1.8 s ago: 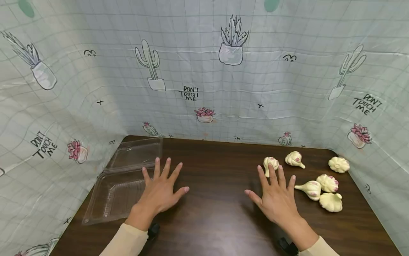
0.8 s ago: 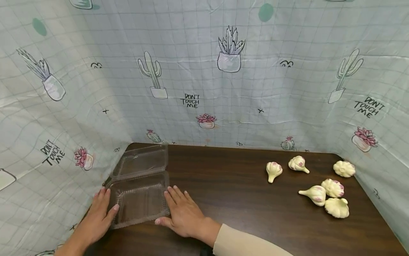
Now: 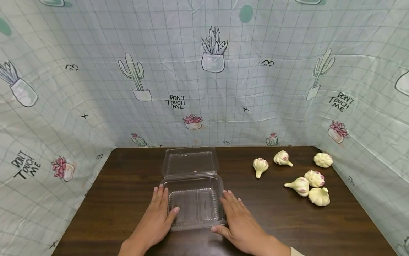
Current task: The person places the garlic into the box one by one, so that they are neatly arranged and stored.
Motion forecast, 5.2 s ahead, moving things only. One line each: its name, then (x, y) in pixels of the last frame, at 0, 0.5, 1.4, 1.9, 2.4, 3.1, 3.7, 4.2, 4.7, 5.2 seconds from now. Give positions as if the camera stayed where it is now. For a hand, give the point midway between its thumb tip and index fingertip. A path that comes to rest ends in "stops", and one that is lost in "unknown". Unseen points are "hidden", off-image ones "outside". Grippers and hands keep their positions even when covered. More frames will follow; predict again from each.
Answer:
clear plastic clamshell box: (192, 189) (212, 186) (209, 184) (210, 183) (211, 184) stops
left hand: (175, 197) (195, 191) (184, 184) stops
right hand: (217, 210) (233, 202) unknown

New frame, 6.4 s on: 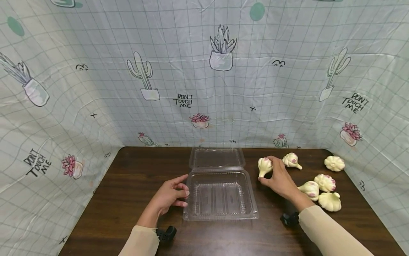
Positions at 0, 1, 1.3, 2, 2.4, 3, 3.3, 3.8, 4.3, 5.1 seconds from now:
white garlic bulb: (265, 166) (261, 159) (258, 164) (253, 164) (250, 165) (240, 165) (232, 167) (212, 178) (206, 188) (203, 190)
right hand: (264, 167) (260, 161) (258, 162) (254, 159) (251, 163) (241, 161) (233, 163) (214, 174) (207, 183) (204, 187)

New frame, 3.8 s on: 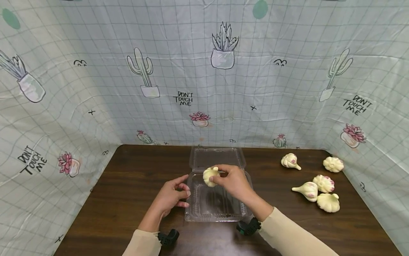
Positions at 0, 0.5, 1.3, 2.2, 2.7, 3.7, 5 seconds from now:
white garlic bulb: (211, 176) (204, 187) stops
right hand: (213, 173) (205, 182) (203, 185) (203, 186) (203, 185) (204, 185) (249, 170)

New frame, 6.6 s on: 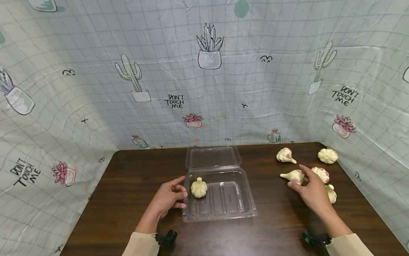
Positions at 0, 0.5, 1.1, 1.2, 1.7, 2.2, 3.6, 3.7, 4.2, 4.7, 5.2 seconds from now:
white garlic bulb: (295, 177) (287, 173) (283, 171) (282, 171) (271, 169) (255, 171) (216, 184) (216, 184) (215, 187) stops
right hand: (294, 173) (286, 171) (282, 168) (280, 169) (268, 165) (256, 165) (216, 178) stops

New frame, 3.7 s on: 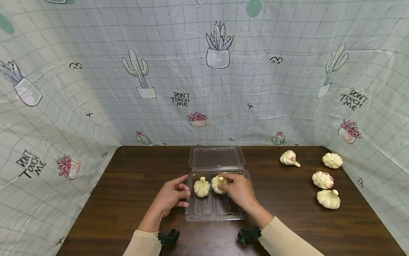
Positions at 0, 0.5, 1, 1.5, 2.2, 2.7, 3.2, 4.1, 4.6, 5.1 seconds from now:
white garlic bulb: (328, 199) (328, 199) (328, 199) (328, 199) (328, 199) (328, 199) (328, 199) (328, 200) (315, 198) (293, 192)
right hand: (219, 179) (219, 182) (218, 183) (218, 182) (230, 173) (278, 172) (328, 181) (325, 191) (311, 189) (292, 185)

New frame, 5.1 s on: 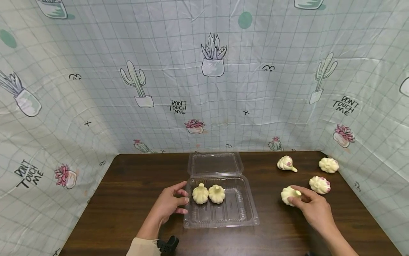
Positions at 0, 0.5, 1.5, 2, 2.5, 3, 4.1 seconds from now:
white garlic bulb: (290, 196) (270, 187) (241, 183) (238, 184) (236, 185) (233, 191) (233, 192)
right hand: (289, 189) (271, 182) (244, 177) (239, 178) (237, 180) (233, 187) (233, 187)

